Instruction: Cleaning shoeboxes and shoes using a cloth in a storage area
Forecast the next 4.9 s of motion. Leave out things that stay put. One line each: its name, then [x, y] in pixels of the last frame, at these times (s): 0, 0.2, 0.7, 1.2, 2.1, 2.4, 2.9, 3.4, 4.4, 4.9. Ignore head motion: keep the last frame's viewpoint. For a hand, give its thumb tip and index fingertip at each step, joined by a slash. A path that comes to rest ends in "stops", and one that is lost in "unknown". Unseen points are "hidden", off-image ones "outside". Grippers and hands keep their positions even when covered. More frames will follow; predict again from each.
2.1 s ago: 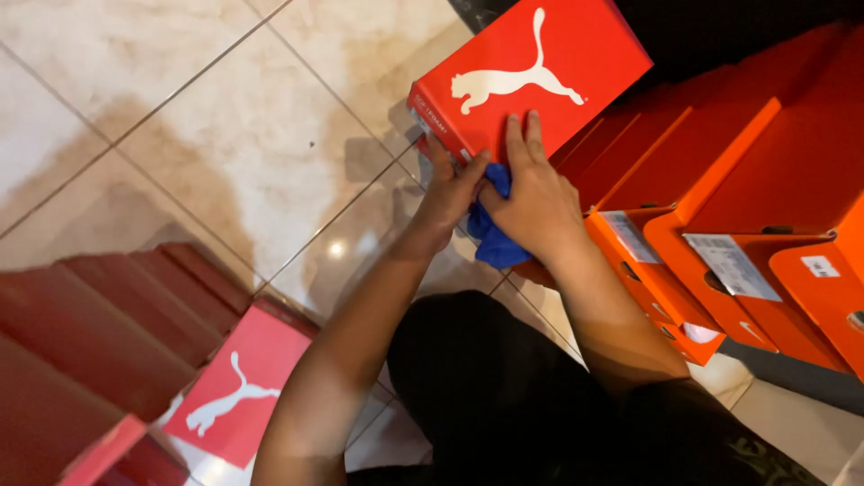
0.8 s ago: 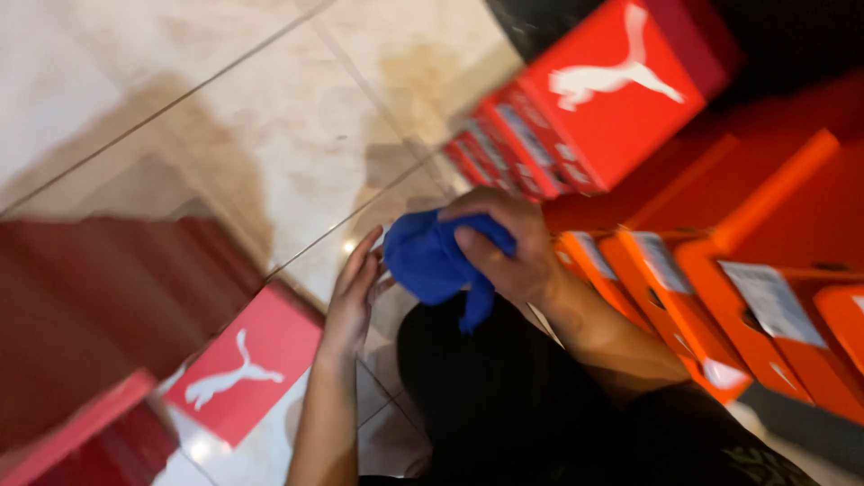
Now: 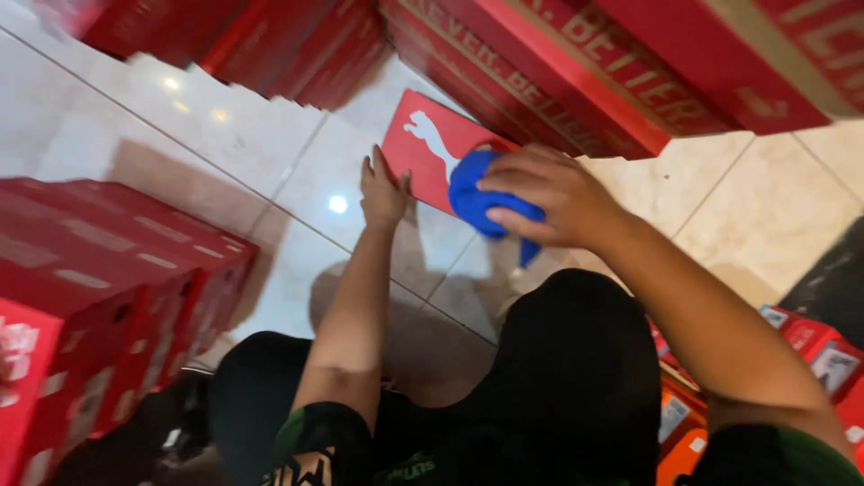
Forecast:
blue cloth: [483, 197] [439, 159] [453, 131] [455, 139] [478, 160] [469, 206] [465, 202] [430, 183] [404, 224] [468, 167]
red Puma shoebox: [443, 153] [450, 158] [466, 194] [473, 193] [474, 189] [475, 186] [472, 187] [477, 190] [467, 178] [476, 197]
left hand: [407, 174]/[375, 147] [401, 168]/[372, 136] [422, 183]/[400, 148] [436, 183]/[393, 170] [440, 185]/[396, 175] [432, 186]/[396, 172] [483, 210]/[474, 181] [439, 212]/[433, 207] [466, 264]/[464, 264] [446, 147]/[426, 140]
right hand: [494, 210]/[481, 187] [445, 193]/[431, 166] [438, 172]/[424, 143] [457, 156]/[456, 118] [474, 147]/[489, 124] [472, 243]/[453, 219] [490, 183]/[488, 146] [480, 197]/[490, 150] [475, 185]/[485, 143] [488, 179]/[490, 155]

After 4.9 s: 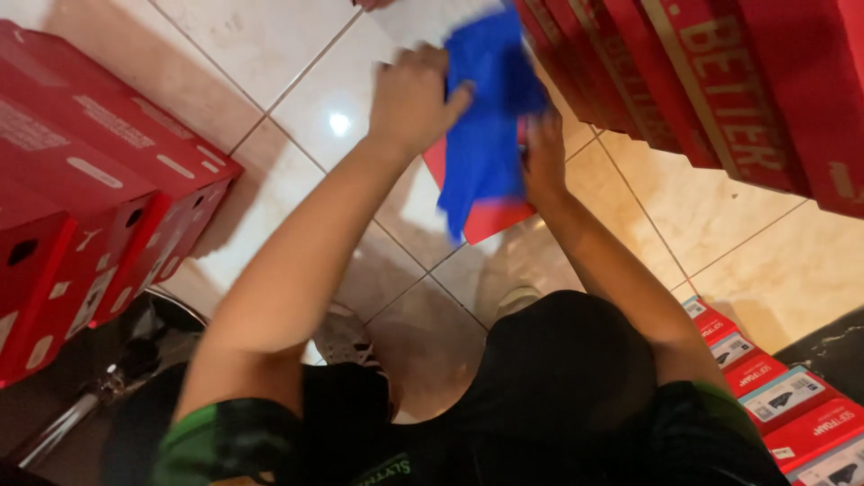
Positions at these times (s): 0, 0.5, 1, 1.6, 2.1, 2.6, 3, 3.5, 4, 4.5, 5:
blue cloth: [486, 119] [453, 102] [400, 50] [552, 202] [439, 177] [471, 194] [520, 71] [549, 170] [462, 265] [364, 214] [392, 239]
red Puma shoebox: [486, 155] [465, 135] [459, 137] [455, 131] [418, 105] [472, 122] [478, 149] [483, 142] [460, 135] [426, 150] [466, 175]
left hand: [465, 86]/[442, 70] [405, 110]/[364, 93] [447, 153]/[399, 134] [443, 149]/[395, 124] [417, 143]/[448, 106] [453, 130]/[452, 72] [519, 95]/[508, 25] [565, 211]/[585, 199] [492, 262]/[516, 255] [406, 140]/[364, 125] [426, 179]/[425, 177]
right hand: [506, 138]/[517, 109] [457, 132]/[476, 84] [415, 50]/[423, 25] [571, 224]/[576, 214] [477, 226]/[482, 152] [544, 248]/[563, 164] [596, 242]/[607, 153] [606, 239]/[618, 149] [558, 234]/[578, 136] [499, 181]/[514, 146] [522, 217]/[521, 183]

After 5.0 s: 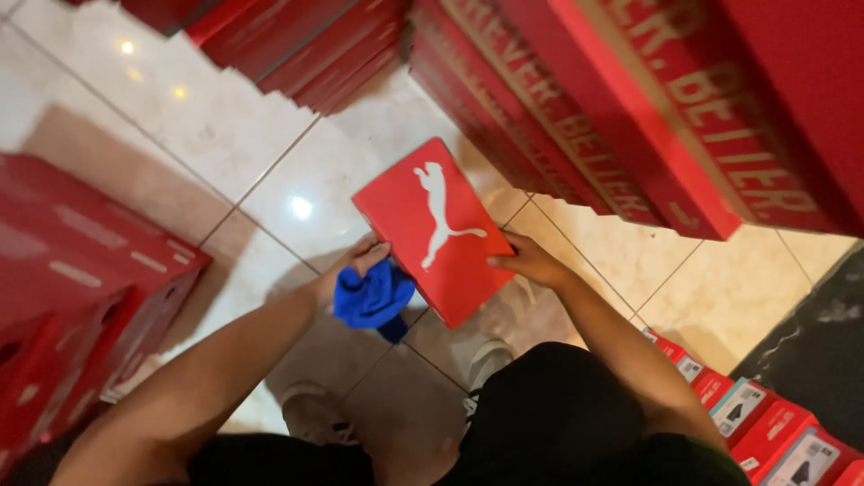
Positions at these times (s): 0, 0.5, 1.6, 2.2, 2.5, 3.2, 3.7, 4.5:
blue cloth: [374, 297] [374, 297] [826, 324] outside outside outside outside [406, 221]
red Puma shoebox: [436, 229] [481, 264] outside outside outside outside outside outside
left hand: [401, 238]/[399, 238] [430, 270]/[419, 224] outside outside outside outside unknown
right hand: [490, 265]/[484, 236] [528, 281]/[520, 250] outside outside outside outside outside [425, 246]/[398, 183]

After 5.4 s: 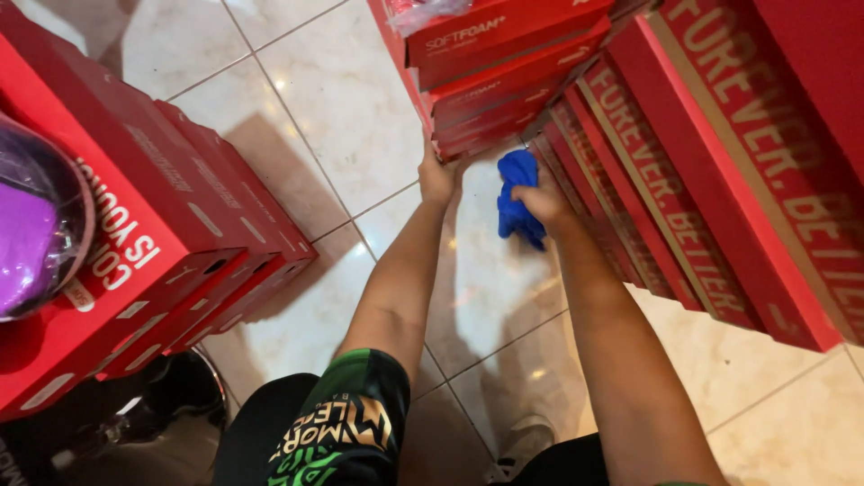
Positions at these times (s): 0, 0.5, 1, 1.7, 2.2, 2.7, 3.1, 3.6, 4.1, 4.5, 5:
blue cloth: [518, 197] [504, 191] [512, 204] [538, 290] [563, 354] outside outside hidden hidden hidden hidden
stack of red Puma shoeboxes: [493, 74] [488, 92] [496, 99] [510, 241] outside stops
black plastic-wrapped sneaker: hidden hidden hidden [581, 88] [581, 88] [581, 88] [520, 41] [500, 71] hidden hidden hidden
left hand: [469, 153]/[430, 126] [455, 165]/[432, 142] [458, 181]/[441, 162] [437, 267]/[439, 265] [429, 323]/[424, 312] outside [720, 80]/[499, 20] [635, 146]/[478, 51] unknown
right hand: [494, 194]/[513, 161] [482, 176]/[513, 137] [500, 198]/[517, 148] [524, 285]/[526, 277] [568, 381]/[543, 327] outside outside unknown

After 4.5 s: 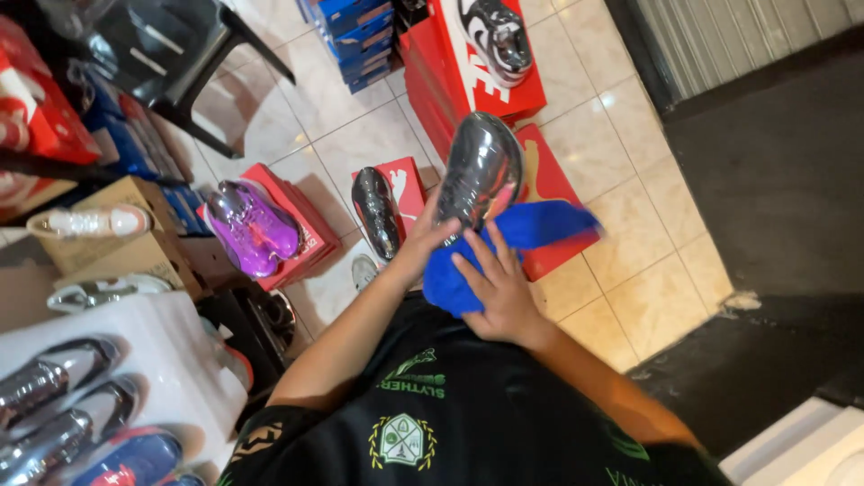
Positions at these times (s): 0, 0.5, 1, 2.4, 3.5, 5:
blue cloth: [493, 252] [516, 181] [537, 171] [580, 162] [562, 237] [568, 264]
black plastic-wrapped sneaker: [475, 182] [486, 185] [479, 221] [496, 184] [490, 151] [559, 196]
left hand: [465, 222]/[452, 174] [492, 248]/[473, 172] [460, 193]/[474, 173] [468, 172]/[480, 143] [483, 128]/[458, 95] [399, 209]/[358, 197]
right hand: [451, 305]/[450, 255] [469, 228]/[535, 165] [500, 201]/[558, 153] [537, 190]/[561, 172] [573, 254]/[568, 223] [565, 267]/[565, 249]

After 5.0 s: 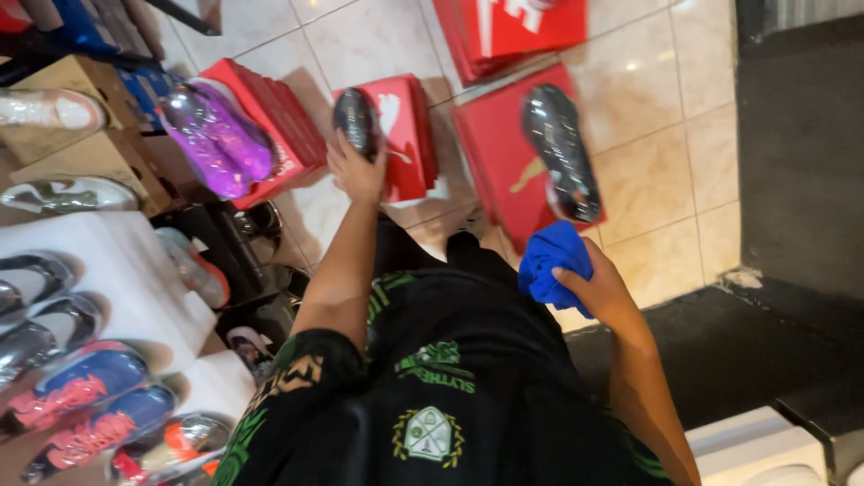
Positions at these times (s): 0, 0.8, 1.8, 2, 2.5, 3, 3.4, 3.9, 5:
blue cloth: [555, 267] [444, 163] [519, 81] [494, 177] [513, 189] [499, 210] [638, 243] [473, 322] [595, 355]
black plastic-wrapped sneaker: [356, 128] [320, 191] [361, 306] [284, 326] [299, 416] [229, 341] [332, 220] [265, 221] [302, 246]
left hand: [386, 149]/[338, 128] [362, 232]/[339, 138] [401, 239]/[341, 115] [261, 248]/[277, 72] [341, 285]/[377, 136] [273, 221]/[241, 84] [280, 133]/[285, 64] [211, 162]/[235, 126] [257, 208]/[237, 135]
right hand: [550, 273]/[556, 248] [421, 206]/[483, 152] [482, 129]/[536, 60] [464, 229]/[488, 177] [467, 237]/[477, 223] [473, 262]/[485, 216] [664, 294]/[663, 230] [506, 338]/[542, 289] [547, 414]/[498, 368]

